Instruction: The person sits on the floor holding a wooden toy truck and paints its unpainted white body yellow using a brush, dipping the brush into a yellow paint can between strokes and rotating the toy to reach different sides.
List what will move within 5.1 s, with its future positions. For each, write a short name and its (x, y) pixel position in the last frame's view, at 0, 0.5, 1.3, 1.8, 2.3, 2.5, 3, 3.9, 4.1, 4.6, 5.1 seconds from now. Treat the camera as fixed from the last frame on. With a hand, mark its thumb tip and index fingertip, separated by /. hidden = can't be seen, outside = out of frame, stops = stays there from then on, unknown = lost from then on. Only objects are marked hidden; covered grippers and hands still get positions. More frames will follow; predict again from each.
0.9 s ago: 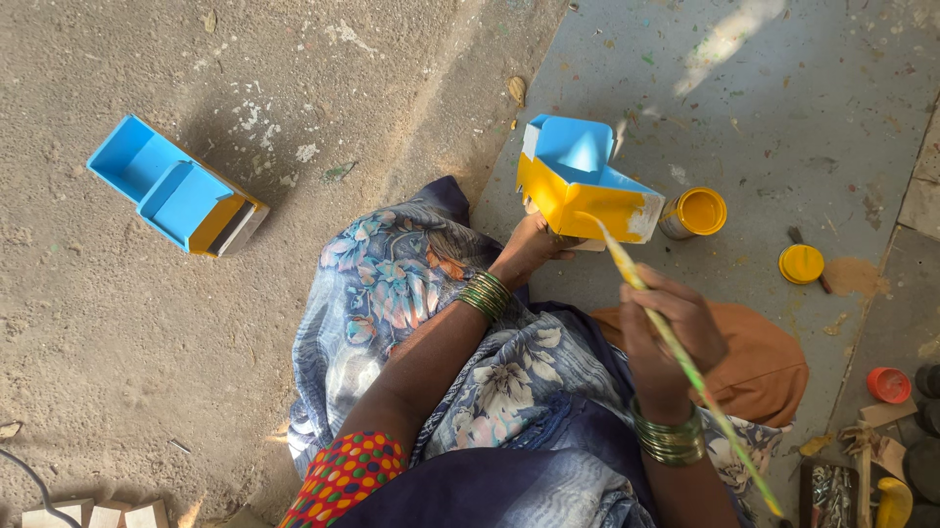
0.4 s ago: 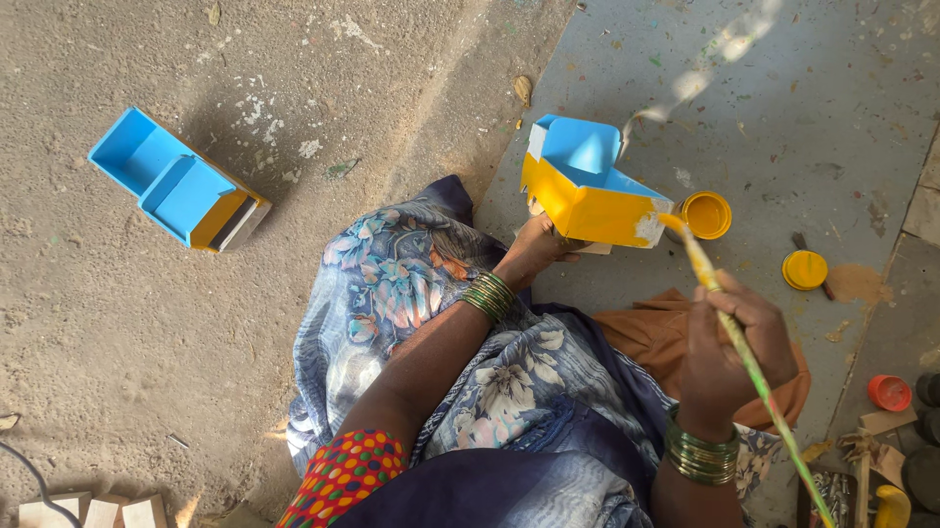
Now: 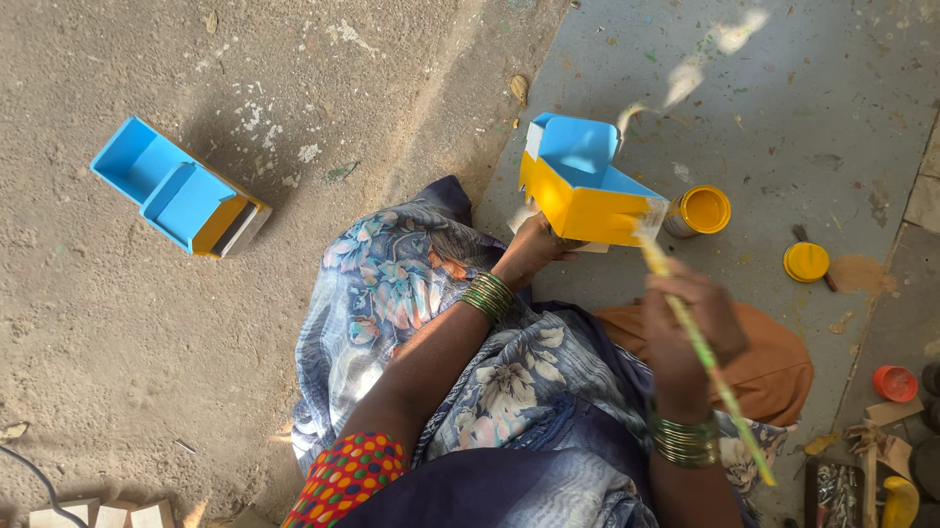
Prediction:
long green-yellow paintbrush: (705, 356) (672, 348) (743, 353) (759, 352) (767, 229) (747, 229) (763, 233) (730, 341) (718, 359) (712, 365) (676, 353)
left hand: (586, 236)/(587, 221) (581, 239)/(585, 221) (578, 238)/(581, 222) (575, 239)/(578, 226) (564, 240)/(568, 230) (566, 244)/(570, 231) (567, 241)/(568, 230) (575, 236)/(579, 222) stops
right hand: (653, 275)/(664, 279) (626, 280)/(640, 283) (702, 278)/(713, 286) (718, 274)/(727, 282) (736, 216)/(742, 214) (718, 219)/(723, 216) (734, 225)/(740, 222) (690, 289)/(710, 297) (679, 307)/(694, 315) (665, 304)/(682, 310) (647, 295)/(661, 302)

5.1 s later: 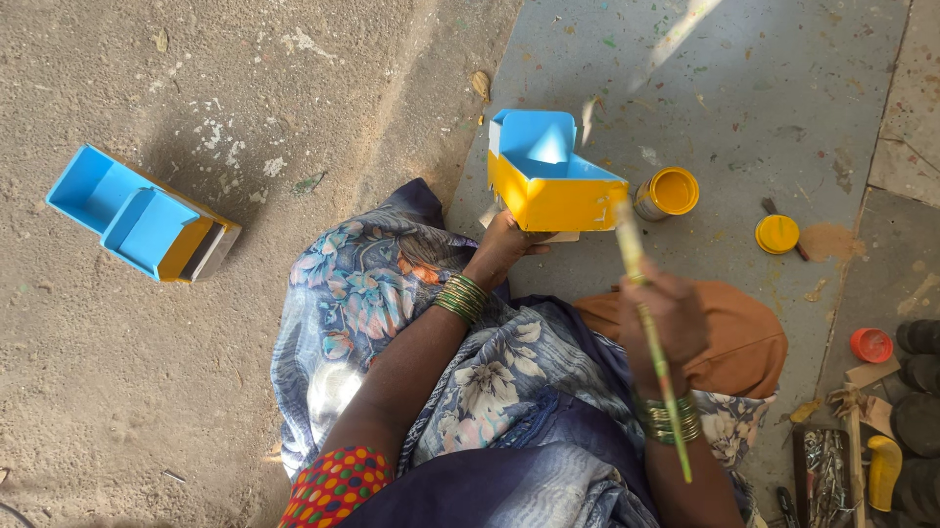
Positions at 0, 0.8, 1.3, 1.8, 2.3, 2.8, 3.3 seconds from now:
long green-yellow paintbrush: (652, 334) (707, 326) (719, 324) (691, 324) (706, 328) (714, 332) (708, 352)
right hand: (620, 280)/(633, 285) (666, 257)/(681, 267) (678, 255)/(694, 265) (652, 259)/(664, 265) (663, 264)/(679, 274) (670, 263)/(687, 272) (663, 285)/(676, 293)

